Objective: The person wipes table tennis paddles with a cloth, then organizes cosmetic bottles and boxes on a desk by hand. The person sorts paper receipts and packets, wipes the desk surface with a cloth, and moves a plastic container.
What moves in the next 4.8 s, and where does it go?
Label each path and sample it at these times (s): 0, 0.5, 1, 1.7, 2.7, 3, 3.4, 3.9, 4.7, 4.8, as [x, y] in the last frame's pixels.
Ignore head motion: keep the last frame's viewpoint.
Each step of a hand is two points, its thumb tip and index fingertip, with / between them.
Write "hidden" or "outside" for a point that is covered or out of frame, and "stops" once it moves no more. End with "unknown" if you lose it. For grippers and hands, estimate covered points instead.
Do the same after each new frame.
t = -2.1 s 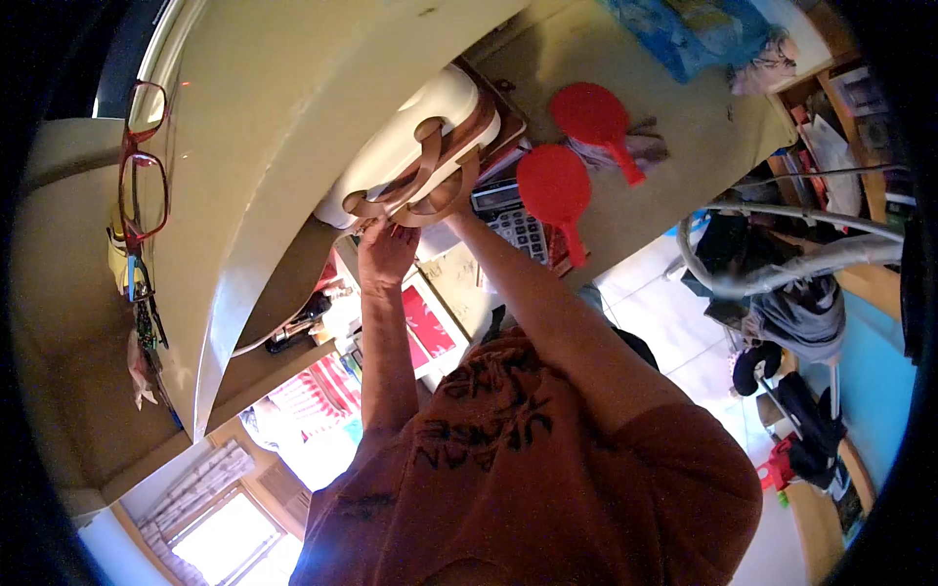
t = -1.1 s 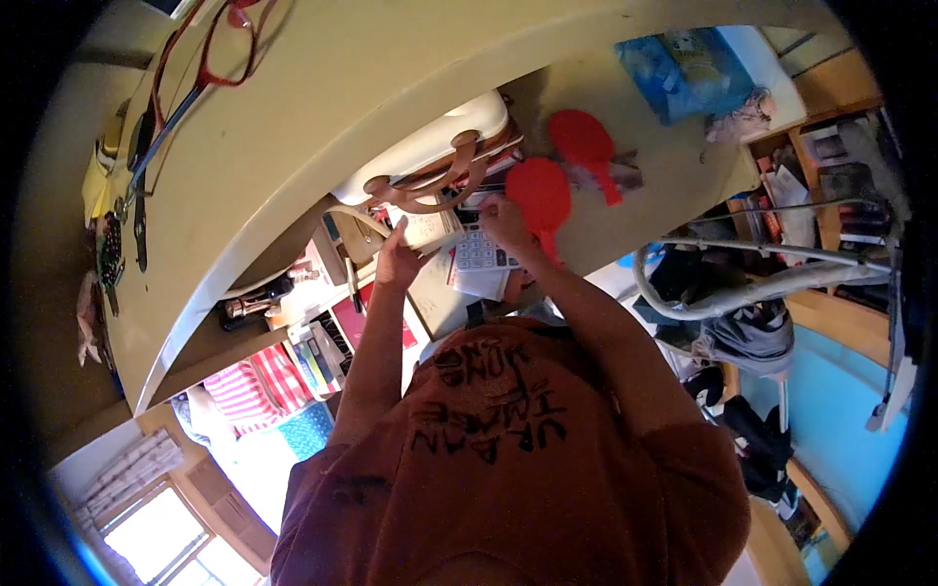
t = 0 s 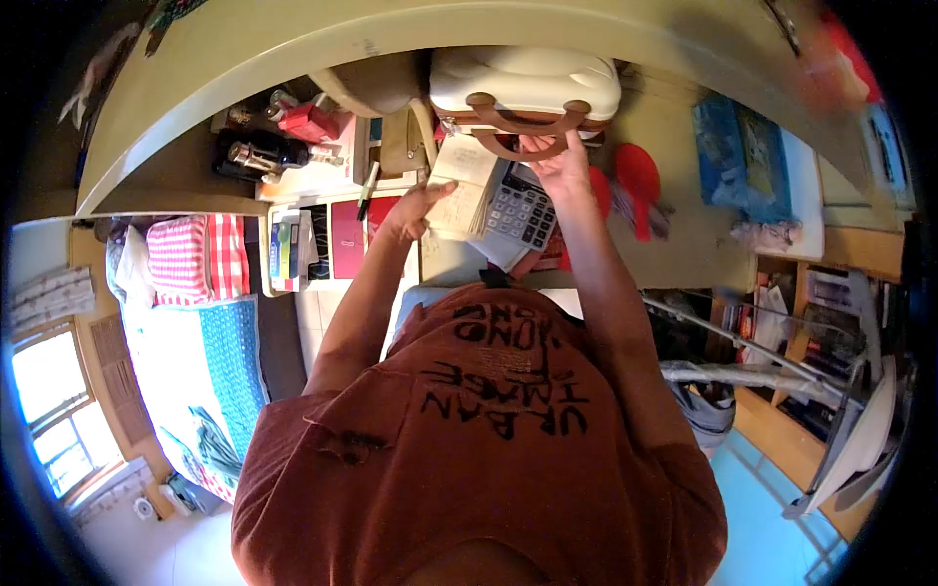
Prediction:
stack of paper receipts: [465, 186] [416, 223] [390, 242] [373, 214] [399, 156] [391, 147] [409, 146] [284, 248] [298, 217] [305, 215]
white case with brown handles: [525, 91] [521, 94] [434, 111] stops
left hand: [456, 186]/[464, 187] [420, 245]/[424, 216] [415, 255]/[423, 225] [374, 205]/[386, 197] [405, 157]/[388, 142] [406, 159]/[387, 146] [416, 130]/[400, 115] [303, 262]/[299, 239] [318, 232]/[318, 214] [323, 232]/[324, 213]
right hand: [568, 116]/[539, 122] [567, 133]/[544, 137] [408, 206]/[401, 186] [398, 202]/[420, 175] [467, 228]/[466, 227] [468, 236]/[467, 237] [469, 245]/[467, 243] [414, 170]/[436, 166] [434, 169]/[441, 166] [436, 174]/[442, 170]

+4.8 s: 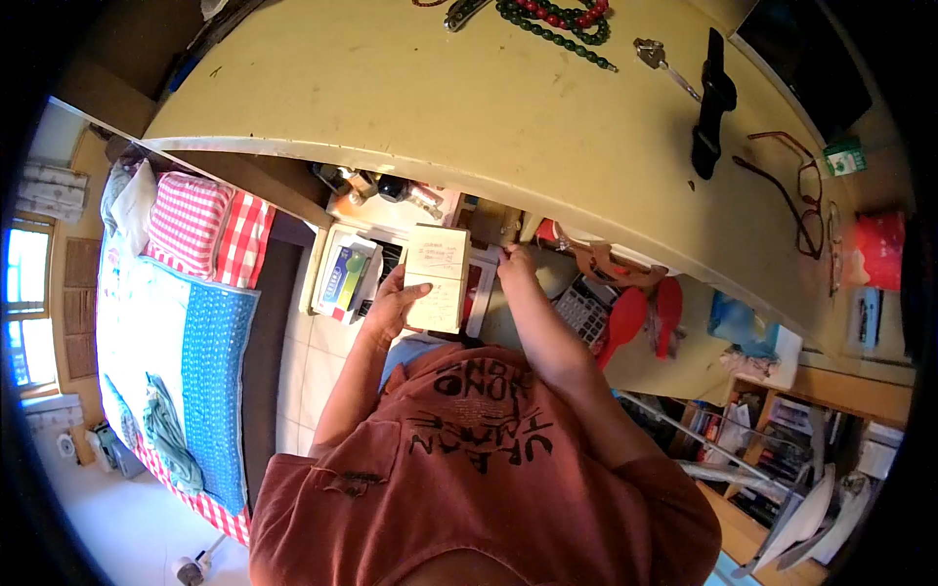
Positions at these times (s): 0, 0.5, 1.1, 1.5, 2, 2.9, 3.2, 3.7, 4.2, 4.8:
stack of paper receipts: [437, 277] [499, 237] [497, 240] [507, 236] [502, 219] stops
black and white marker pen: [452, 257] [452, 257] [452, 257] [452, 257] [450, 251] [466, 222] stops
red table tennis paddle: [626, 316] [626, 316] [626, 316] [626, 316] [626, 316] [626, 316] [626, 316] [626, 316] [627, 316] [656, 321]
left hand: [427, 290]/[426, 268] [492, 218]/[490, 207] [504, 209]/[503, 193] [521, 211]/[525, 193] [444, 273]/[433, 256] [436, 272]/[429, 261] [443, 288]/[428, 283] [422, 294]/[414, 281] [524, 316]/[523, 296] [552, 342]/[564, 317]
right hand: [503, 250]/[509, 247] [518, 275]/[515, 279] [541, 331]/[539, 333] [542, 348]/[539, 346] [533, 339]/[530, 339] [541, 351]/[538, 350] [534, 350]/[530, 349] [523, 350]/[522, 349] [594, 343]/[605, 333] [636, 356]/[649, 353]

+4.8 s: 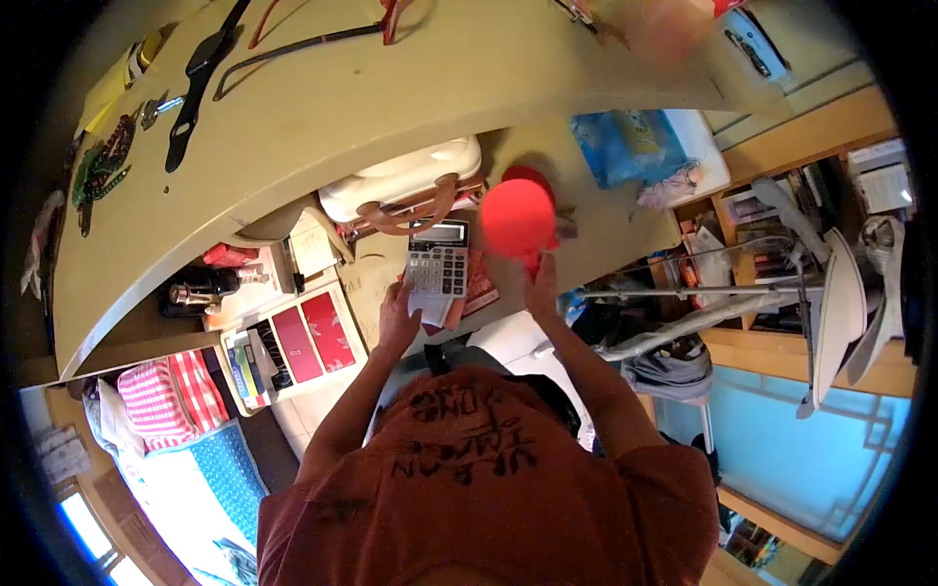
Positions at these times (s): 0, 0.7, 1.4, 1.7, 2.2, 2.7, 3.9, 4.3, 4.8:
red table tennis paddle: [517, 220] [496, 253] [339, 302] [348, 304] stops
red table tennis paddle: [533, 182] [497, 241] [344, 290] [337, 304] [339, 332] stops
pale purple cloth: [563, 224] [563, 224] [563, 224] [563, 224] [527, 213] [559, 240] [584, 235] stops
yellow-green foil packets: [642, 135] [642, 135] [642, 135] hidden hidden hidden [630, 128] [575, 170] [549, 192]
left hand: [417, 312]/[410, 284] [432, 341]/[430, 320] [349, 332]/[343, 320] [344, 331]/[326, 319] [415, 323]/[404, 288] [499, 274]/[502, 258] [545, 235]/[540, 217] [550, 195]/[550, 187] [522, 200]/[522, 195]
right hand: [517, 267]/[532, 254] [517, 303]/[525, 280] [435, 319]/[433, 308] [483, 285]/[480, 279] [509, 227]/[512, 204] [557, 258]/[547, 242] [638, 127]/[636, 125] [607, 172]/[601, 164] [584, 195]/[576, 193]

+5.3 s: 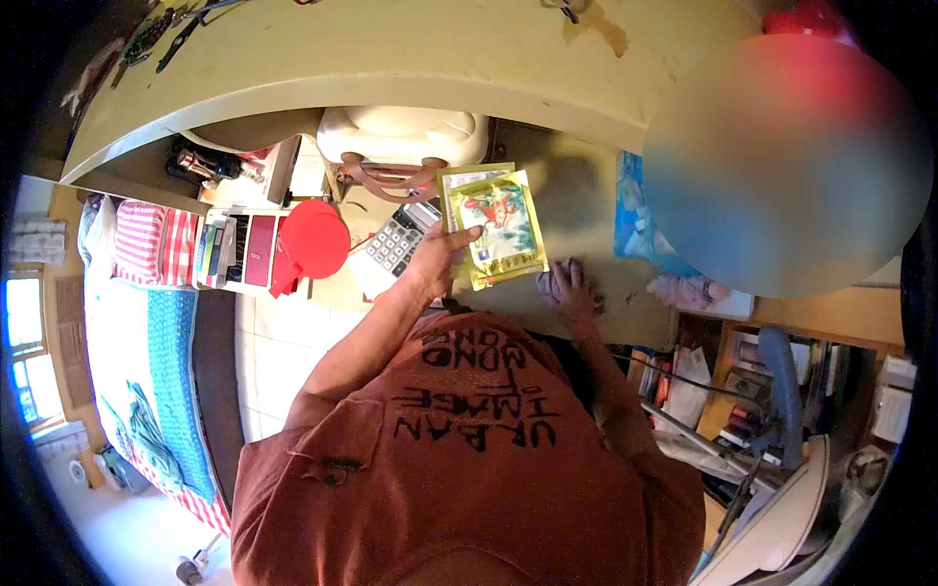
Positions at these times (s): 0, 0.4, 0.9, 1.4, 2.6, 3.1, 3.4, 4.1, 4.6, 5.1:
pale purple cloth: [564, 286] [499, 245] [483, 230] [531, 257] [518, 277] [518, 277] [518, 277] [518, 277] [518, 277] [520, 296]
yellow-green foil packets: [492, 224] [502, 229] [491, 224] [389, 129] [375, 119] stops
small doll in pink dress: [686, 292] [686, 292] [686, 292] [686, 292] [691, 293] [633, 307] [521, 253] [360, 228] stops
translucent blue plastic container: [645, 214] [645, 214] [645, 214] [645, 214] [645, 214] [645, 214] [645, 214] [669, 220] [639, 225] [567, 202]
left hand: [480, 231]/[480, 215] [485, 237]/[490, 229] [458, 221]/[477, 219] [353, 137]/[363, 123] [451, 260]/[455, 260] [470, 285]/[476, 275] [480, 298]/[482, 252] [347, 235]/[346, 215] [476, 286]/[495, 258] [499, 295]/[506, 284]
right hand: [550, 290]/[557, 263] [509, 262]/[502, 230] [494, 248]/[474, 221] [534, 262]/[525, 238] [722, 300]/[719, 291] [678, 312]/[676, 301] [515, 261]/[508, 259] [666, 253]/[656, 252] [608, 259]/[602, 256] [523, 285]/[528, 272]

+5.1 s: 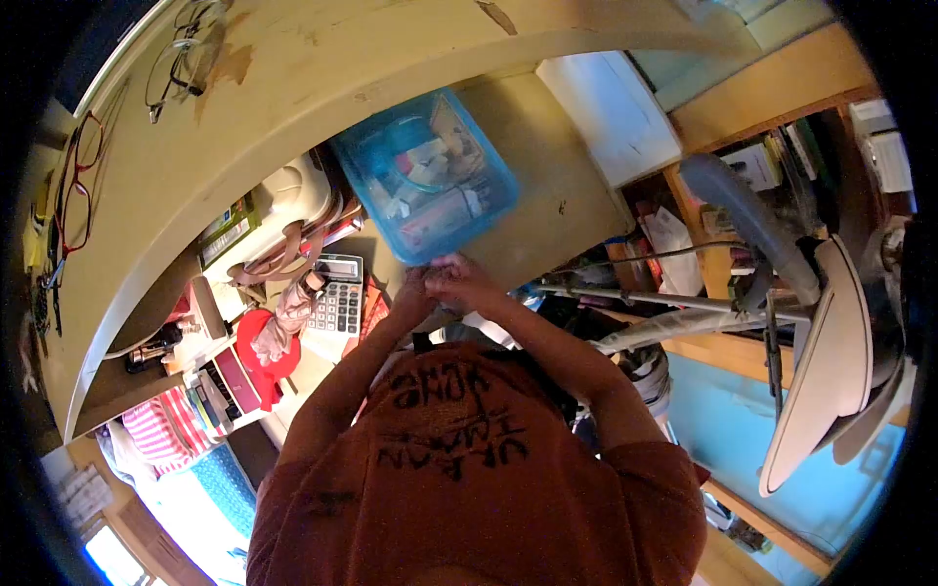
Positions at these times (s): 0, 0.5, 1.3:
pale purple cloth: [444, 281] [508, 238] [501, 217]
translucent blue plastic container: [425, 174] [425, 174] [419, 253]
left hand: [438, 286]/[439, 272] [398, 263]/[390, 250] [376, 349]/[360, 327]
right hand: [439, 270]/[441, 253] [499, 248]/[522, 221] [495, 242]/[491, 215]

